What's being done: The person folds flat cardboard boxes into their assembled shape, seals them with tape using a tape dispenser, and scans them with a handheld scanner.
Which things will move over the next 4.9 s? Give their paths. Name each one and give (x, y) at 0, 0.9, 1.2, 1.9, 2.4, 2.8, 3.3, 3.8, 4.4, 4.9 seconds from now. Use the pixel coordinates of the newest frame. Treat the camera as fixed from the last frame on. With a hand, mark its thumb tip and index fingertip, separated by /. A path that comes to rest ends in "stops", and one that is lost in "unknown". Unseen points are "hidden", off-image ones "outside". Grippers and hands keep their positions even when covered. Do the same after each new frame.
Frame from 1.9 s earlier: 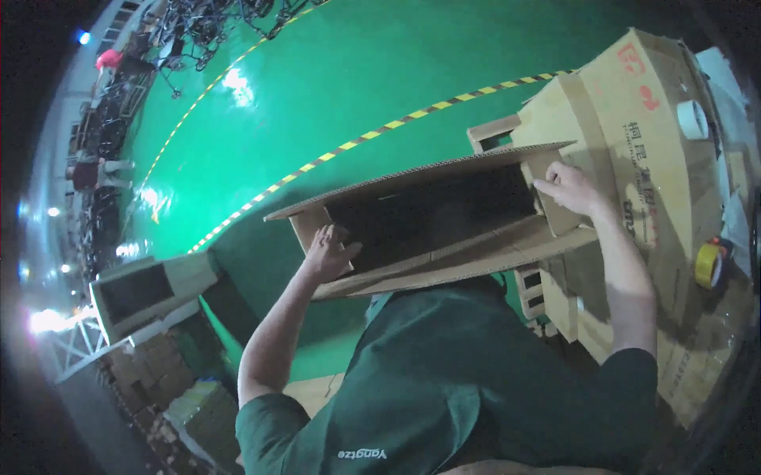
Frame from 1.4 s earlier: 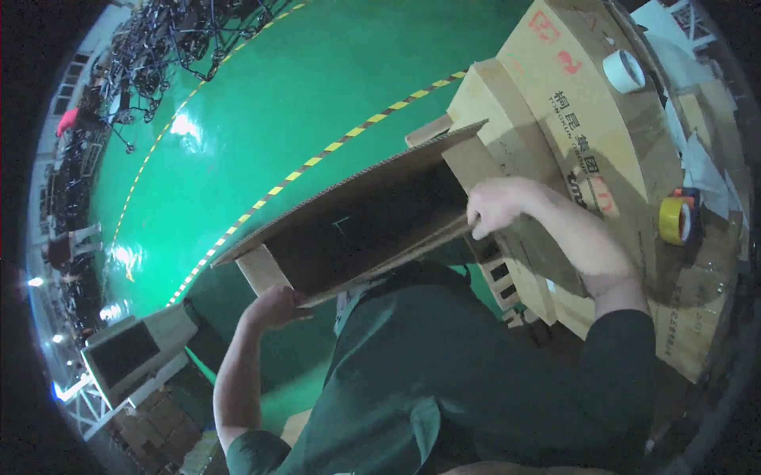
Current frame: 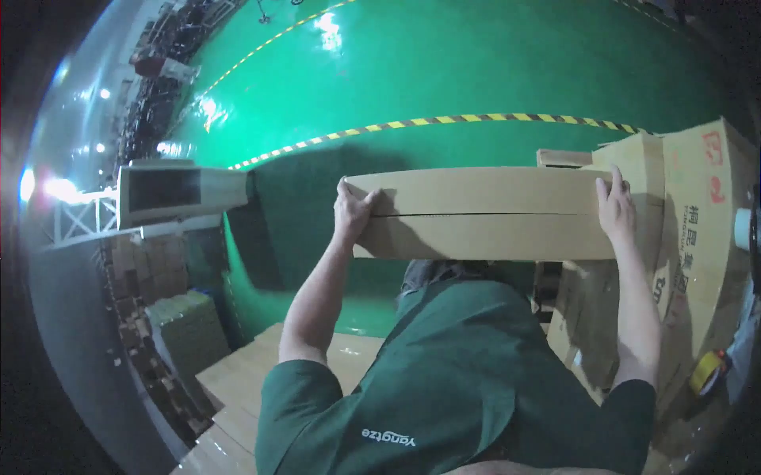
long plain cardboard box: (482, 214) (478, 220) (460, 215) (446, 209) (452, 204) (472, 218) (516, 225) (495, 223) (474, 213) (487, 220)
left hand: (378, 189)/(342, 180) (378, 226)/(363, 212) (372, 219)/(374, 220) (364, 213)/(368, 218) (422, 258)/(411, 210) (417, 251)/(422, 207) (447, 263)/(450, 214) (493, 263)/(511, 219) (491, 243)/(502, 208) (489, 243)/(503, 216)
right hand: (601, 180)/(610, 168) (414, 208)/(416, 176) (359, 201)/(375, 172) (357, 193)/(365, 170) (410, 194)/(412, 164) (451, 193)/(455, 168) (596, 197)/(600, 192) (592, 185)/(596, 192) (346, 180)/(357, 180) (355, 184)/(366, 171)

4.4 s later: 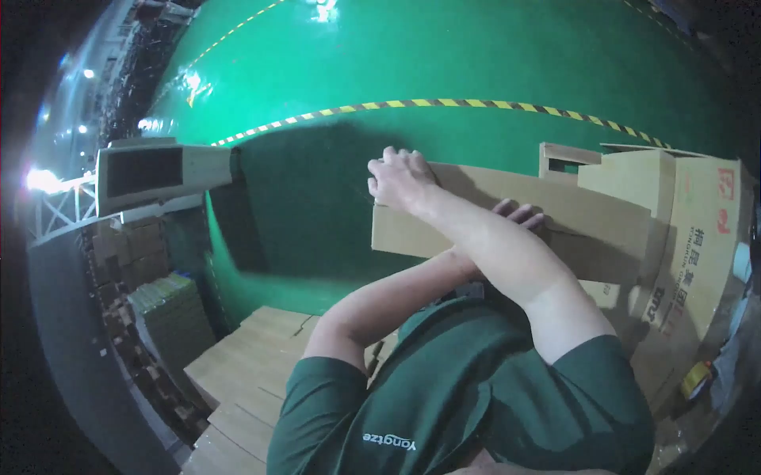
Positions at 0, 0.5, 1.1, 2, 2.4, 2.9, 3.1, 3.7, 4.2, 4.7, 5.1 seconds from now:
long plain cardboard box: (511, 221) (522, 228) (563, 232) (551, 224) (536, 220) stops
blue and orange tape dispenser: (698, 380) (698, 380) (698, 380) (699, 380) (604, 222) (584, 214) (584, 215) (592, 221) (587, 209) stops
left hand: (527, 252)/(542, 220) (524, 252)/(542, 228) (536, 268)/(564, 229) (533, 267)/(557, 221) (534, 270)/(552, 223) (582, 159)/(562, 184) (579, 184)/(573, 195) (556, 167)/(554, 172) (558, 159)/(556, 169) (556, 156)/(551, 167) (552, 167)/(549, 175)
right hand: (374, 175)/(383, 174) (386, 180)/(397, 165) (691, 378)/(692, 385) (697, 379)/(699, 379) (603, 254)/(620, 234) (565, 255)/(590, 225) (563, 253)/(590, 225) (570, 267)/(593, 233) (559, 260)/(587, 223) stops

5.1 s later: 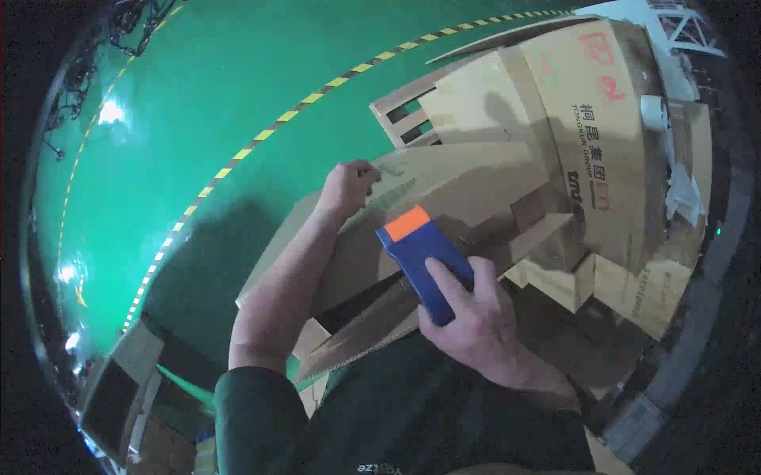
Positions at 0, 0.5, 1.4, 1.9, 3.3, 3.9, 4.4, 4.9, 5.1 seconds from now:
long plain cardboard box: (392, 255) (403, 254) (375, 286) (400, 290) (371, 282) (373, 290) (402, 276) (401, 273) (397, 267)
blue and orange tape dispenser: (424, 259) (433, 264) (420, 306) (430, 328) (394, 334) (420, 313) (453, 350) (426, 303) (412, 296)
left hand: (373, 175)/(376, 183) (393, 221)/(391, 195) (384, 328)/(375, 300) (390, 316)/(359, 283) (345, 298)/(338, 281) (375, 320)/(357, 281) (375, 318)/(362, 278) stops
right hand: (430, 307)/(433, 263) (429, 312)/(442, 267) (410, 293)/(430, 260) (403, 325)/(420, 286) (283, 329)/(262, 303) (420, 325)/(433, 284) (450, 367)/(462, 345) (417, 299)/(419, 290) (411, 310)/(421, 284)

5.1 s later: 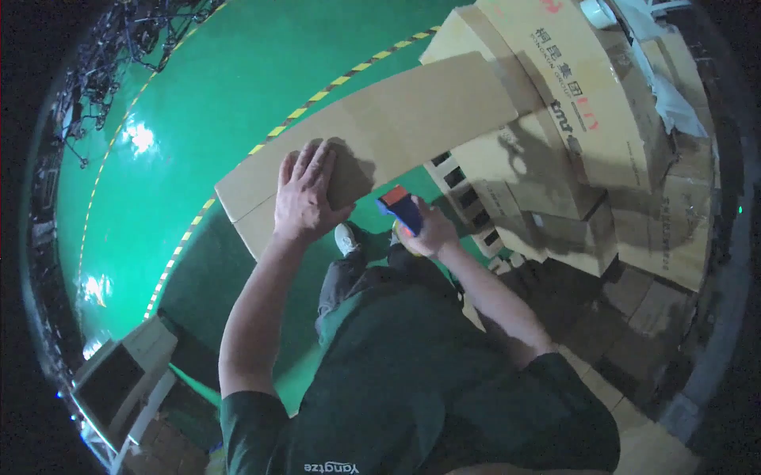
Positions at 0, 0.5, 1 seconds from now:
long plain cardboard box: (366, 140) (384, 133) (355, 144)
blue and orange tape dispenser: (402, 214) (417, 194) (375, 110)
right hand: (402, 231)/(413, 208) (391, 205)/(436, 195) (384, 155)/(399, 105)

